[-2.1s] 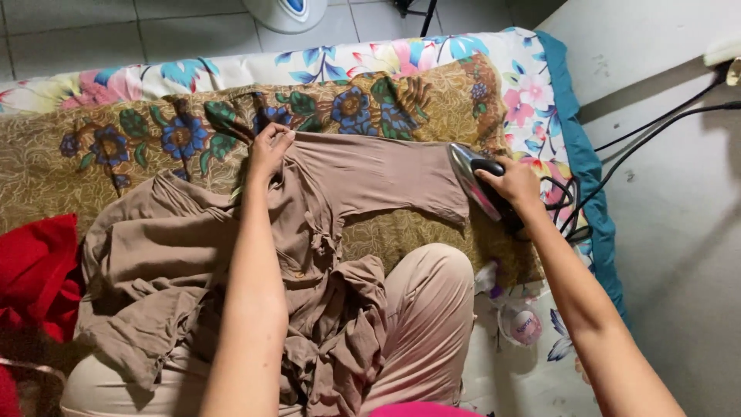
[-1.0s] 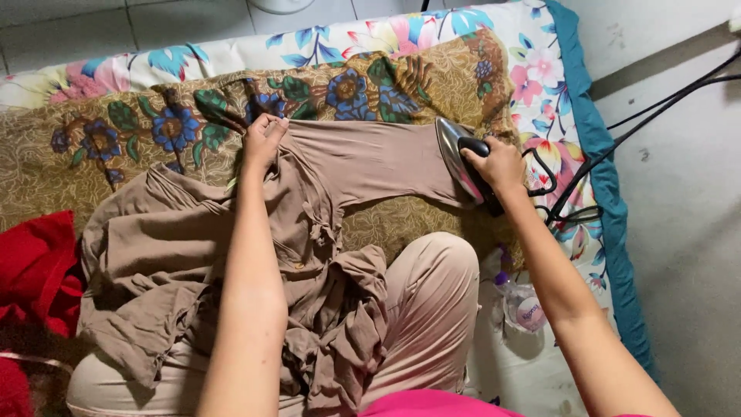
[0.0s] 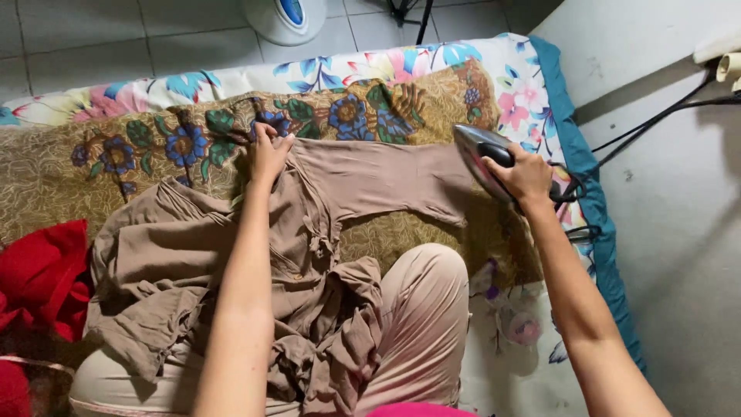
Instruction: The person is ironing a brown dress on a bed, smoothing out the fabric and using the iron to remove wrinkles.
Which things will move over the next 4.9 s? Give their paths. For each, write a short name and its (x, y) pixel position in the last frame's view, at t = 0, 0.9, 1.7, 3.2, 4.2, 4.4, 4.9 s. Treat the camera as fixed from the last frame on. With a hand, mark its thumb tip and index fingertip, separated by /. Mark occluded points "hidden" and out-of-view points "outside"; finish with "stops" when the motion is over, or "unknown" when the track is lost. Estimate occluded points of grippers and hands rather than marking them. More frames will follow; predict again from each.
silver and black clothes iron: (492, 162) (461, 183) (380, 198) (372, 179) (377, 174) (406, 173) (464, 175)
brown dress: (276, 255) (254, 263) (251, 266) (254, 262) stops
left hand: (292, 138)/(273, 133) (335, 246)/(311, 175) (329, 249)/(313, 175) (308, 184)/(297, 158) (305, 183)/(293, 154) (304, 184)/(293, 154) (326, 186)/(303, 155)
right hand: (485, 162)/(507, 154) (456, 188)/(472, 175) (373, 222)/(379, 200) (368, 198)/(379, 174) (372, 182)/(382, 165) (398, 176)/(410, 161) (458, 174)/(474, 165)

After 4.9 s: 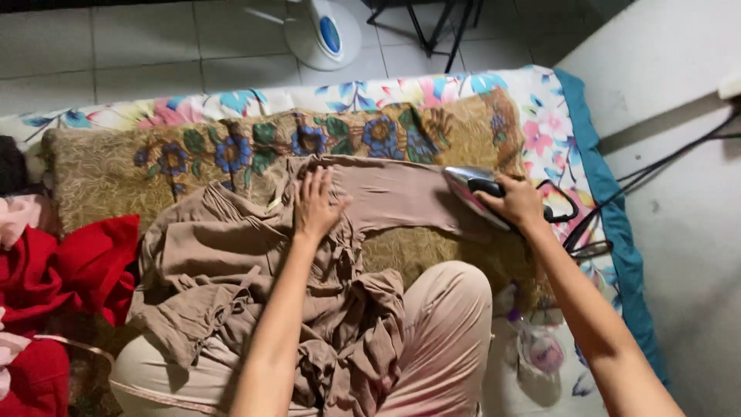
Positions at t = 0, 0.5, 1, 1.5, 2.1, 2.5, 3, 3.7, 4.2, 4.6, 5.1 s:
silver and black clothes iron: (484, 195) (416, 186) (421, 200) (468, 189) (506, 178) (465, 219) (487, 229) (472, 208) (477, 199) (509, 202) (562, 154)
left hand: (351, 199)/(332, 169) (361, 232)/(340, 176) stops
right hand: (478, 194)/(494, 186) (409, 188)/(423, 175) (419, 213)/(425, 195) (459, 183)/(472, 175) (500, 181)/(516, 177) (459, 229)/(468, 214) (483, 242)/(494, 227) (464, 211)/(478, 204) (474, 187)/(494, 191) (506, 181)/(524, 188) (554, 160)/(567, 159)

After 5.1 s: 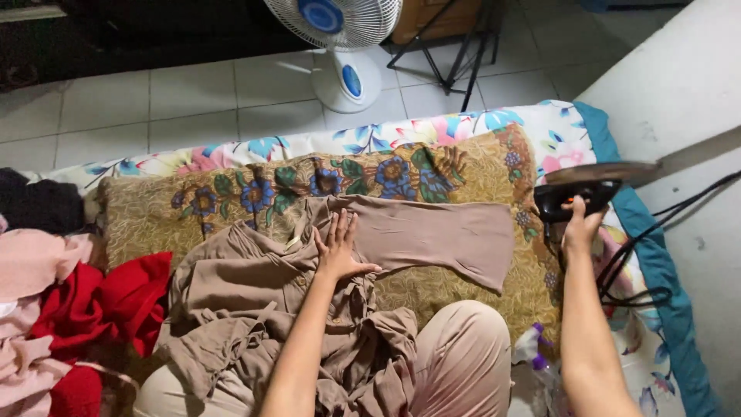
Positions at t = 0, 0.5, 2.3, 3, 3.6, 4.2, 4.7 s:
silver and black clothes iron: (585, 191) (583, 218) (596, 225) stops
brown dress: (295, 284) (292, 287) (227, 242) (248, 254) (280, 214) (276, 223) (278, 224)
left hand: (380, 271)/(355, 215) (371, 254)/(357, 217) (243, 318)/(229, 307) (310, 304)/(312, 300) (324, 223)/(287, 207) (324, 286)/(299, 286) (360, 293)/(317, 294)
right hand: (579, 196)/(594, 195) (576, 220)/(597, 221) (513, 220)/(515, 215) (475, 250)/(484, 248) (512, 207)/(547, 192) (499, 257)/(525, 235) (482, 278)/(480, 276)

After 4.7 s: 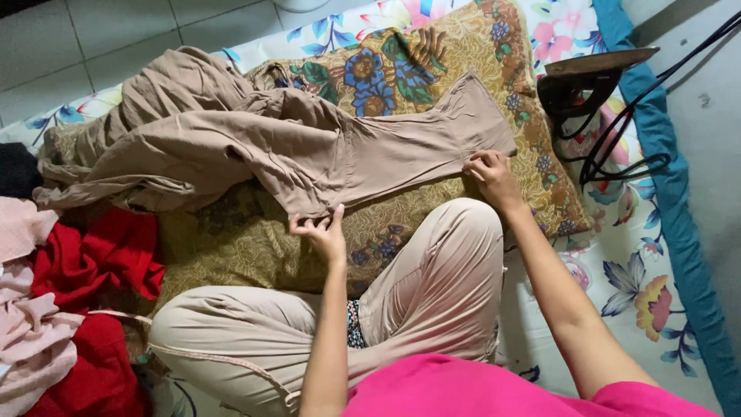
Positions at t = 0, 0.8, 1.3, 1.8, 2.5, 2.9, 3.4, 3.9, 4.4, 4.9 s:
silver and black clothes iron: (585, 83) (585, 83) (583, 71) (468, 147) (440, 165) (424, 171) (387, 182) (393, 182) (445, 168) (409, 168)
brown dress: (237, 145) (235, 143) (226, 142) (224, 138) (218, 144) (215, 145) stops
left hand: (340, 205)/(297, 212) (340, 207)/(327, 199) (337, 201)/(329, 197) (335, 205)/(320, 196) (329, 205)/(313, 195) (331, 209)/(316, 196) (328, 208)/(316, 194) (328, 209)/(317, 195) (338, 200)/(328, 195) (340, 202)/(328, 192)
right hand: (466, 170)/(464, 169) (555, 122)/(593, 125) (573, 82)/(600, 72) (470, 162)/(481, 144) (434, 181)/(446, 159) (418, 189)/(431, 166) (386, 204)/(397, 180) (393, 201)/(404, 178) (448, 177)/(461, 157) (406, 179)/(418, 162)

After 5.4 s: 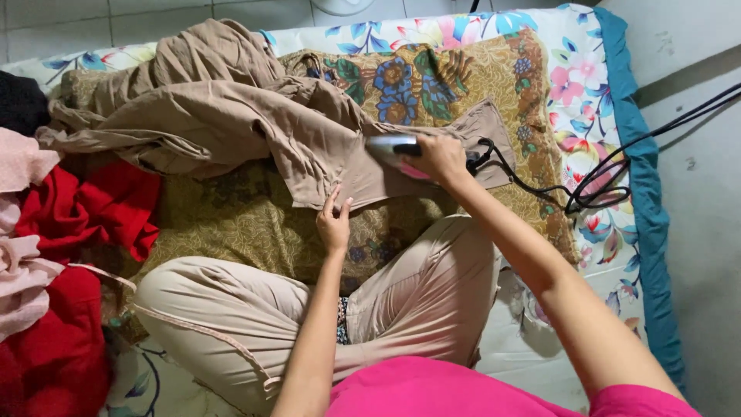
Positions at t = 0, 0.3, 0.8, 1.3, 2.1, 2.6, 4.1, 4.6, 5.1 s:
silver and black clothes iron: (411, 155) (412, 151) (416, 144) (457, 155) (475, 144) (465, 140) (491, 124) (495, 126) (484, 129)
brown dress: (237, 116) (237, 114) (241, 115) (240, 114) (254, 118) (249, 118) (261, 116) stops
left hand: (351, 201)/(340, 187) (352, 202)/(340, 189) (352, 203)/(339, 189) (355, 216)/(342, 195) (370, 138)/(361, 112) (368, 144)/(353, 117) (418, 160)/(417, 133) stops
right hand: (402, 163)/(421, 151) (403, 157)/(423, 145) (404, 145)/(423, 135) (452, 162)/(469, 151) (470, 150)/(490, 141) (465, 147)/(478, 134) (485, 114)/(506, 117) (491, 115)/(511, 116) (481, 121)/(502, 126)

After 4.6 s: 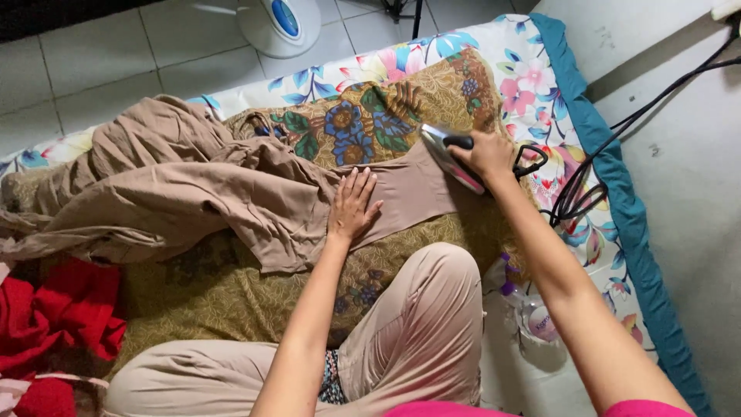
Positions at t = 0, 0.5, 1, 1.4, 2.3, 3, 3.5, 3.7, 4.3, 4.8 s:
silver and black clothes iron: (456, 156) (445, 163) (465, 153) (452, 187) (446, 189) (438, 180) (416, 181) (400, 179) (366, 177) (376, 177)
left hand: (384, 202)/(376, 175) (384, 203)/(376, 174) (384, 203)/(375, 174) (381, 193)/(377, 173) (389, 160)/(383, 153) (344, 177)/(329, 171) (336, 189)/(316, 171) (333, 195)/(315, 167) (330, 203)/(302, 170) (332, 210)/(301, 174)
right hand: (449, 147)/(470, 144) (441, 156)/(462, 155) (459, 140)/(482, 141) (443, 186)/(460, 178) (437, 190)/(458, 181) (431, 183)/(452, 174) (412, 187)/(429, 175) (394, 188)/(407, 173) (360, 187)/(371, 170) (372, 184)/(381, 170)

